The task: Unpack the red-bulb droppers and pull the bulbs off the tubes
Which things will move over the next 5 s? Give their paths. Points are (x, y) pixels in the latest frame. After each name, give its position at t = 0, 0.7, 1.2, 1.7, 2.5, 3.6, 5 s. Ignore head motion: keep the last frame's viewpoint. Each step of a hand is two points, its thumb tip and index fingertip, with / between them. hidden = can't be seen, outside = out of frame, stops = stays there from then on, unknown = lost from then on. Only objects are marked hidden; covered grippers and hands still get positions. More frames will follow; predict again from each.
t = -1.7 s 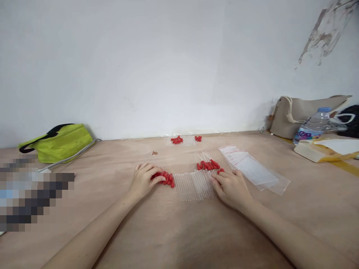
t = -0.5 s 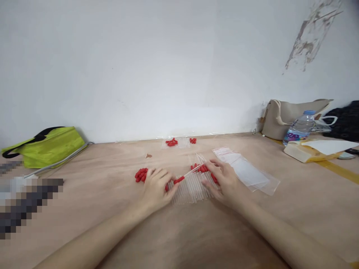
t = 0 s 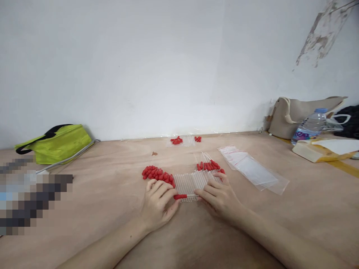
red rubber dropper bulb: (180, 197) (157, 181) (156, 157) (158, 168) (153, 167) hidden hidden
clear dropper tube: (192, 196) (200, 176) (193, 178) (190, 185) hidden hidden hidden
red rubber dropper bulb: (216, 165) (216, 165) (216, 165) (216, 165) (215, 164) (203, 200) (226, 165)
clear dropper tube: hidden hidden hidden hidden (209, 157) (196, 203) (180, 190)
left hand: (179, 200)/(180, 195) (157, 185)/(163, 183) (156, 161)/(155, 155) (166, 170)/(164, 172) (163, 164)/(162, 166) (195, 205)/(191, 211) (183, 185)/(187, 177)
right hand: (201, 196)/(195, 193) (212, 182)/(206, 182) (197, 180)/(194, 181) (187, 196)/(190, 187) (214, 162)/(217, 164) (206, 202)/(203, 197) (227, 169)/(226, 165)

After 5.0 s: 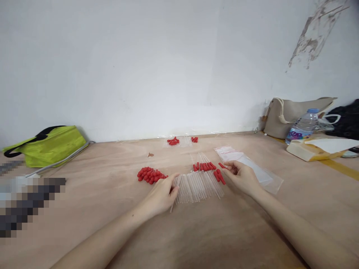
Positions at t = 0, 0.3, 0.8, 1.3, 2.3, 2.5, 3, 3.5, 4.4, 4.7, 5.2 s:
red rubber dropper bulb: (222, 166) (217, 173) (213, 174) stops
clear dropper tube: (176, 192) (181, 186) (183, 190) hidden hidden hidden hidden hidden hidden hidden hidden
red rubber dropper bulb: (213, 166) (213, 166) (213, 166) (213, 167) (196, 202) (195, 206) (194, 207) (209, 192) (214, 174) (217, 175) (217, 175)
clear dropper tube: hidden hidden (207, 158) (207, 159) (188, 203) (186, 207) (187, 207) (175, 188) (174, 183) (177, 189) hidden
left hand: (179, 187)/(183, 178) (182, 182)/(184, 178) (182, 186)/(182, 187) (180, 204)/(172, 206) (183, 206)/(185, 202) (182, 206)/(181, 206) (181, 207)/(181, 207) (166, 193)/(171, 191) (172, 187)/(176, 188) (180, 194)/(181, 188) (181, 195)/(182, 188)
right hand: (223, 169)/(222, 166) (217, 172)/(219, 173) (221, 169)/(221, 171) (212, 164)/(215, 166) (200, 201)/(196, 200) (200, 205)/(198, 205) (205, 205)/(201, 208) (215, 194)/(209, 193) (216, 172)/(217, 172) (218, 170)/(218, 171) (216, 164)/(217, 161)

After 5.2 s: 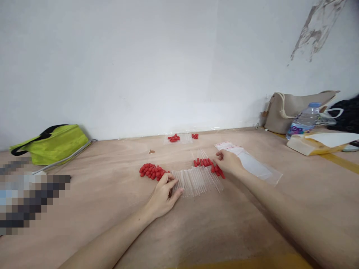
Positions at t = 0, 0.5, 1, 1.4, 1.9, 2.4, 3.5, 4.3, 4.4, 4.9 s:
red rubber dropper bulb: (211, 162) (211, 162) (202, 175) (196, 187) (195, 195) (219, 164) (227, 167) (226, 170) stops
clear dropper tube: (205, 154) (206, 154) (188, 172) (186, 188) (188, 195) (174, 171) (177, 181) hidden hidden hidden
red rubber dropper bulb: (208, 162) (208, 162) (208, 162) (208, 162) (208, 162) (208, 162) (208, 162) (210, 162) (209, 162) (205, 179)
clear dropper tube: hidden hidden hidden hidden hidden hidden (204, 154) (204, 154) (204, 154) (190, 175)
left hand: (182, 190)/(183, 183) (179, 189)/(181, 182) (177, 187)/(179, 173) (181, 189)/(183, 187) (181, 194)/(184, 195) (166, 181)/(174, 169) (180, 201)/(185, 186) (177, 194)/(183, 185) (177, 193)/(183, 183) (175, 188)/(173, 176)
right hand: (216, 159)/(217, 157) (212, 160)/(213, 160) (207, 177)/(202, 175) (197, 190)/(194, 182) (200, 195)/(197, 195) (221, 166)/(216, 160) (228, 167)/(223, 166) (209, 162)/(212, 163) (209, 162)/(211, 162) (208, 181)/(204, 175)

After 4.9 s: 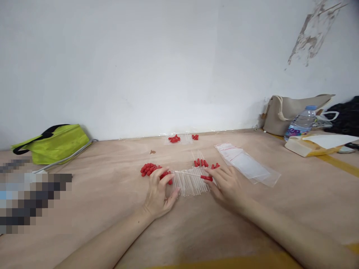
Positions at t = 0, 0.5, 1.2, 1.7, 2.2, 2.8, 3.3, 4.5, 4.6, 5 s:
red rubber dropper bulb: (206, 178) (198, 192) (199, 195) (226, 159) (224, 164) (225, 169) stops
clear dropper tube: (191, 175) (189, 193) (190, 195) (175, 166) (176, 180) (176, 182) hidden hidden hidden hidden
red rubber dropper bulb: (205, 164) (205, 164) (205, 164) (205, 164) (205, 164) (205, 164) (206, 163) (200, 197) (198, 197) (201, 198)
clear dropper tube: hidden hidden hidden (202, 155) (202, 155) (202, 155) (202, 155) (194, 198) stops
left hand: (176, 187)/(174, 175) (185, 193)/(186, 191) (184, 195)/(185, 196) (167, 178)/(174, 166) (175, 186)/(181, 180) (183, 197)/(180, 179) (179, 199)/(181, 179) (189, 198)/(190, 195) (188, 197)/(189, 196) (182, 196)/(184, 197)
right hand: (208, 181)/(205, 174) (200, 192)/(196, 190) (205, 194)/(200, 196) (225, 163)/(224, 157) (222, 166)/(226, 166) (224, 166)/(224, 169) (207, 159)/(210, 163) (201, 198)/(196, 194) (201, 199)/(196, 194) (206, 196)/(208, 198)

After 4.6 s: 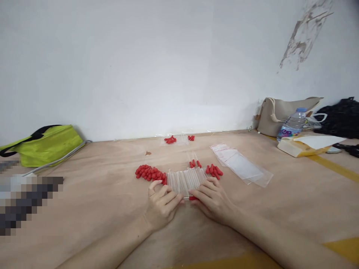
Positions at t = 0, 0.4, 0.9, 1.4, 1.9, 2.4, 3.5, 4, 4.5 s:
red rubber dropper bulb: (192, 198) (195, 199) (222, 160) (218, 165) (215, 169) (218, 171) hidden hidden hidden
clear dropper tube: (186, 199) (186, 199) (170, 171) (173, 180) (174, 185) hidden hidden hidden hidden
red rubber dropper bulb: (199, 164) (199, 164) (199, 164) (199, 164) (199, 164) (199, 164) (205, 156) (195, 192) (195, 195)
clear dropper tube: (196, 155) (196, 155) (196, 155) (196, 155) (196, 155) (196, 155) (198, 150) (189, 193) (187, 196)
left hand: (182, 198)/(183, 198) (176, 197)/(179, 198) (164, 180)/(170, 171) (171, 183)/(177, 183) (181, 189)/(181, 183) (186, 199)/(183, 183) (174, 185)/(173, 176) (186, 195)/(189, 190) (183, 194)/(184, 196)
right hand: (195, 200)/(191, 195) (200, 198)/(202, 199) (223, 163)/(220, 159) (220, 168)/(219, 163) (216, 169)/(215, 168) (219, 166)/(217, 169) (206, 158)/(206, 160) (201, 192)/(196, 190) (206, 195)/(199, 195)

